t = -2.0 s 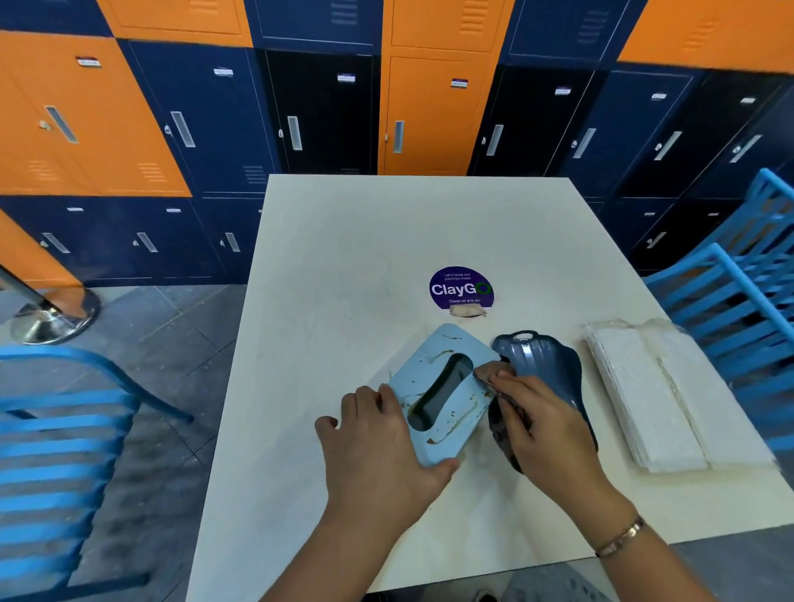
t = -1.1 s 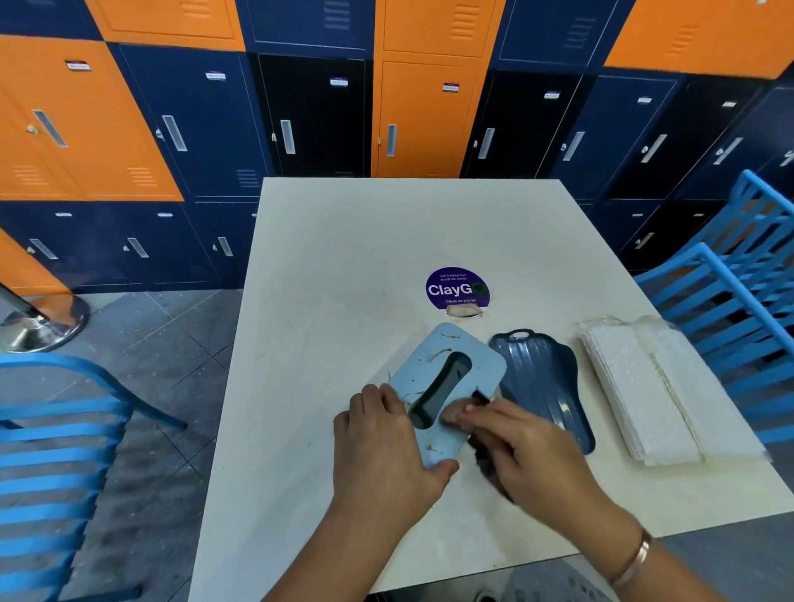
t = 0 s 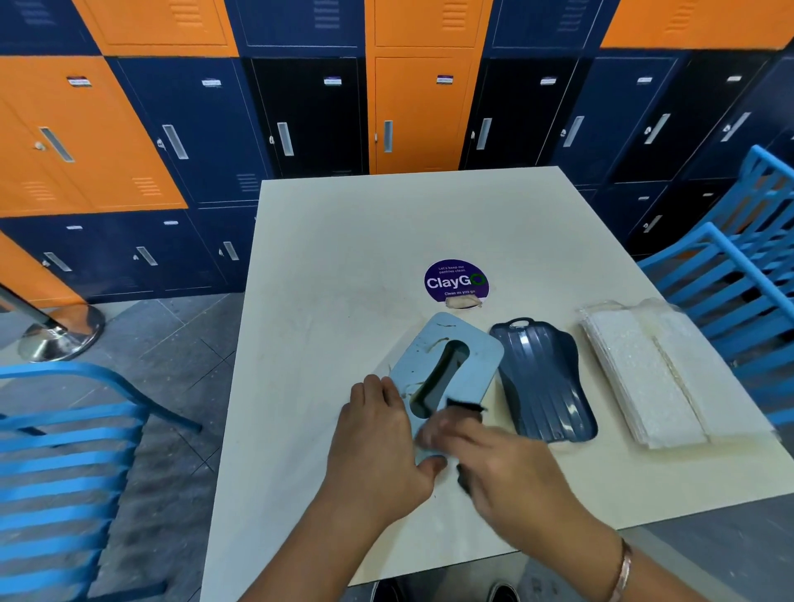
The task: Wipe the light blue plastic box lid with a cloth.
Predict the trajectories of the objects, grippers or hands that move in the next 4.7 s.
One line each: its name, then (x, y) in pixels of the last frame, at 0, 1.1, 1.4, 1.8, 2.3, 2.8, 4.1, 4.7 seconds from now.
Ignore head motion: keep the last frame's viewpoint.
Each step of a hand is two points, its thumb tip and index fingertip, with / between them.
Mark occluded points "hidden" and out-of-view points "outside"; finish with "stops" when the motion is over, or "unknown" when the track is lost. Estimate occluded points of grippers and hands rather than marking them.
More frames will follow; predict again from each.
light blue plastic tissue box: (443, 379) (449, 380) (451, 382) (453, 380) (453, 382) (453, 384) (456, 383) (459, 385)
gray-brown and black cloth: (457, 432) (483, 408) (486, 401) (460, 427) (482, 397) (501, 371) (467, 429) (489, 410)
left hand: (444, 444)/(399, 384) (415, 425)/(430, 403) (405, 447)/(422, 424) (418, 415)/(431, 400) (412, 414)/(430, 402) (409, 415)/(429, 405) (415, 416)/(430, 401) (421, 418)/(434, 402)
right hand: (472, 471)/(432, 443) (497, 458)/(466, 414) (495, 459)/(460, 414) (481, 471)/(437, 438) (494, 432)/(452, 401) (511, 385)/(468, 361) (483, 472)/(448, 429) (477, 471)/(447, 431)

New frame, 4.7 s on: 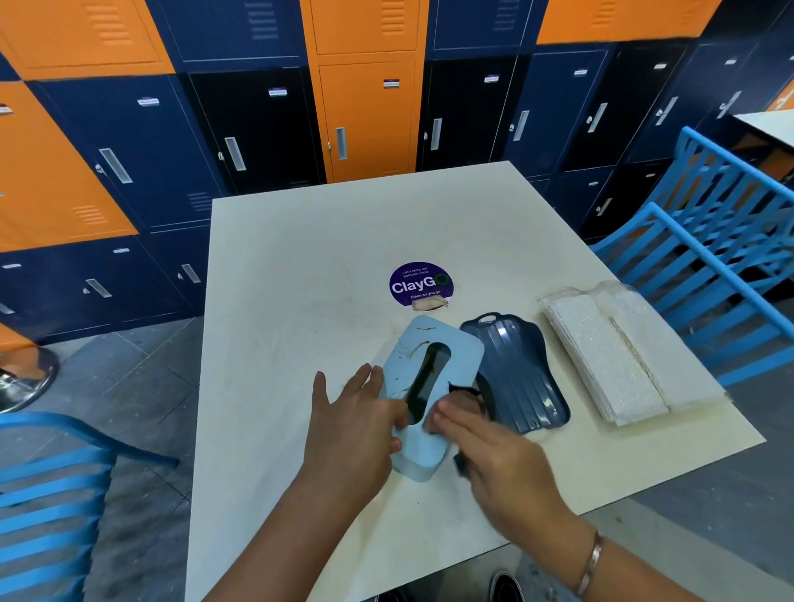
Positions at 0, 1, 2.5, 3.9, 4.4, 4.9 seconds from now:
gray-brown and black cloth: (462, 410) (452, 328) (413, 339) (406, 357) (409, 361) (411, 392)
left hand: (394, 427)/(407, 409) (394, 427)/(409, 413) (390, 427)/(404, 413) (393, 424)/(408, 412) (400, 429)/(390, 371) (402, 435)/(405, 352)
right hand: (456, 472)/(421, 437) (460, 337)/(443, 324) (424, 348)/(406, 341) (427, 364)/(401, 357) (417, 392)/(389, 382) (422, 409)/(389, 401)

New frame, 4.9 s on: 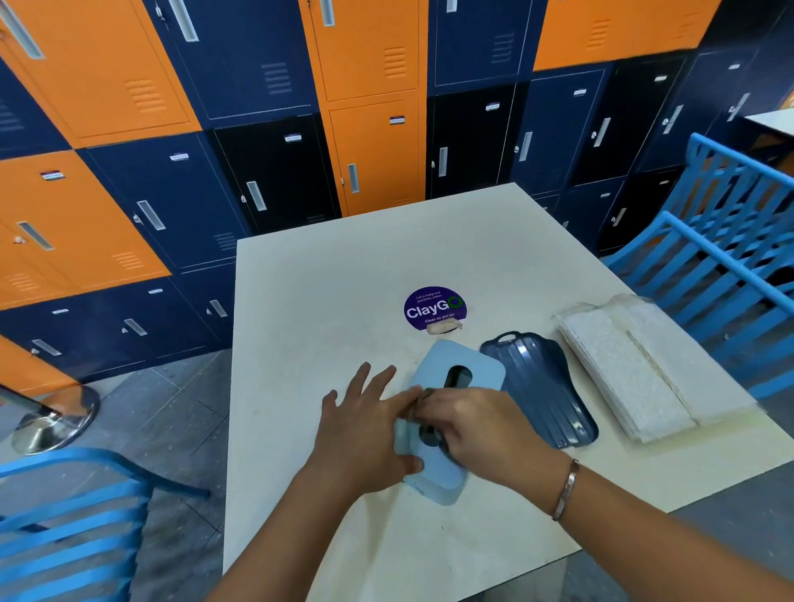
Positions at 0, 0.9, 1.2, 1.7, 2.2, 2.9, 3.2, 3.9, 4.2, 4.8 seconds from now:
gray-brown and black cloth: (428, 416) (420, 439) (455, 426) (444, 435) (482, 402) (429, 416) (417, 430) (452, 350) (433, 417) (469, 427)
right hand: (439, 432)/(407, 425) (440, 455)/(420, 461) (471, 439)/(432, 434) (464, 472)/(426, 469) (501, 442)/(459, 425) (417, 446)/(401, 444) (420, 438)/(406, 438) (457, 371)/(443, 368) (432, 454)/(413, 459) (495, 481)/(452, 452)

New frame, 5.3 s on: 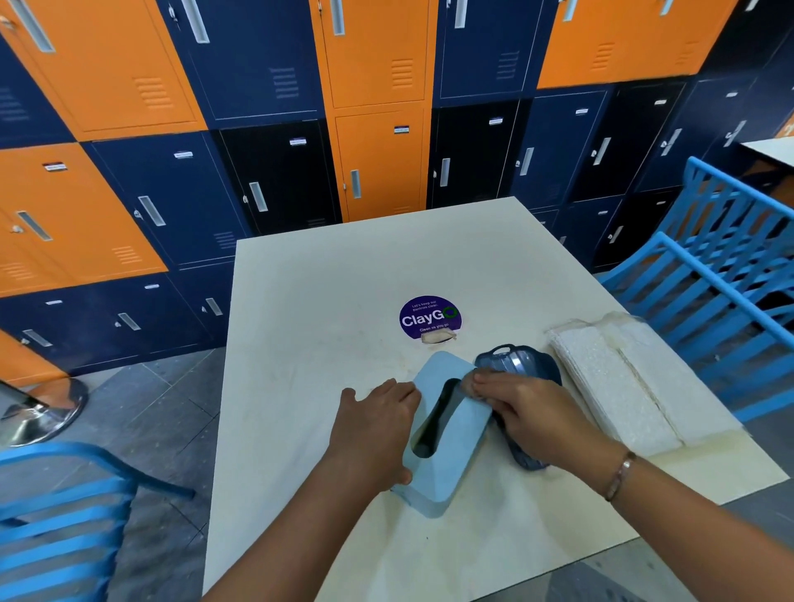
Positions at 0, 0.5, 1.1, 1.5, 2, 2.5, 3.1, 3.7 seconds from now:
gray-brown and black cloth: (481, 387) (440, 387) (456, 438) (489, 397) (463, 437) (499, 361) (440, 426) (557, 463)
left hand: (404, 466)/(415, 394) (407, 468)/(423, 377) (404, 469)/(420, 383) (406, 470)/(422, 384) (407, 469)/(421, 384) (406, 469)/(419, 381) (408, 470)/(416, 382) (419, 434)/(424, 388)
right hand: (491, 403)/(461, 391) (440, 447)/(422, 418) (485, 456)/(440, 448) (511, 435)/(466, 413) (482, 504)/(431, 483) (502, 365)/(486, 339) (441, 478)/(410, 458) (562, 437)/(552, 410)

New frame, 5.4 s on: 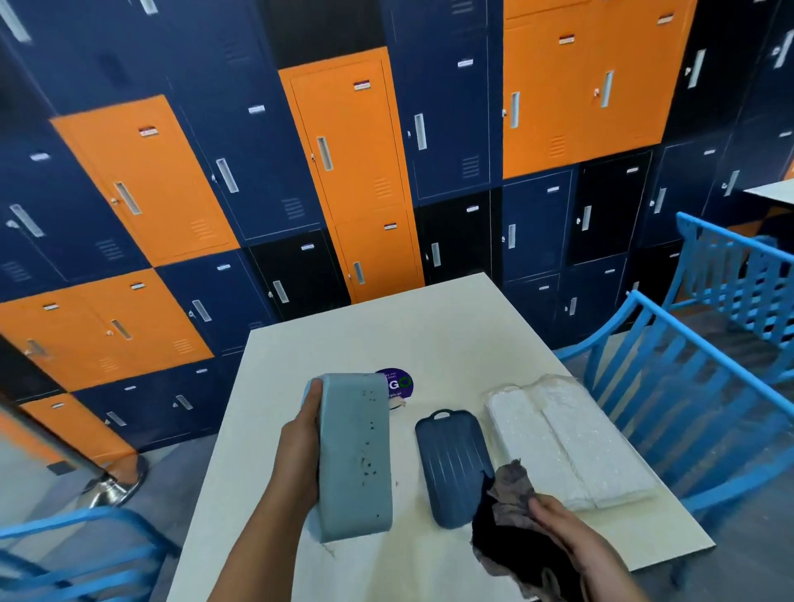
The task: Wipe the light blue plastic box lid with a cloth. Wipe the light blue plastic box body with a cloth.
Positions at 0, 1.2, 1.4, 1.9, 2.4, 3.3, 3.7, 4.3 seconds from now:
light blue plastic tissue box: (351, 454) (102, 381) (108, 382) (106, 349) (74, 277) (106, 204) (107, 201) (110, 195)
gray-brown and black cloth: (519, 534) (164, 416) (177, 441) (182, 391) (145, 335) (134, 272) (164, 272) (204, 273)
left hand: (324, 377)/(353, 411) outside/(68, 343) outside/(76, 343) (1, 317)/(70, 309) outside/(31, 227) outside/(53, 151) unknown
right hand: (510, 496)/(502, 498) (169, 379)/(148, 365) (184, 426)/(181, 386) (180, 390)/(178, 359) (156, 330)/(143, 298) (152, 267)/(121, 229) unknown

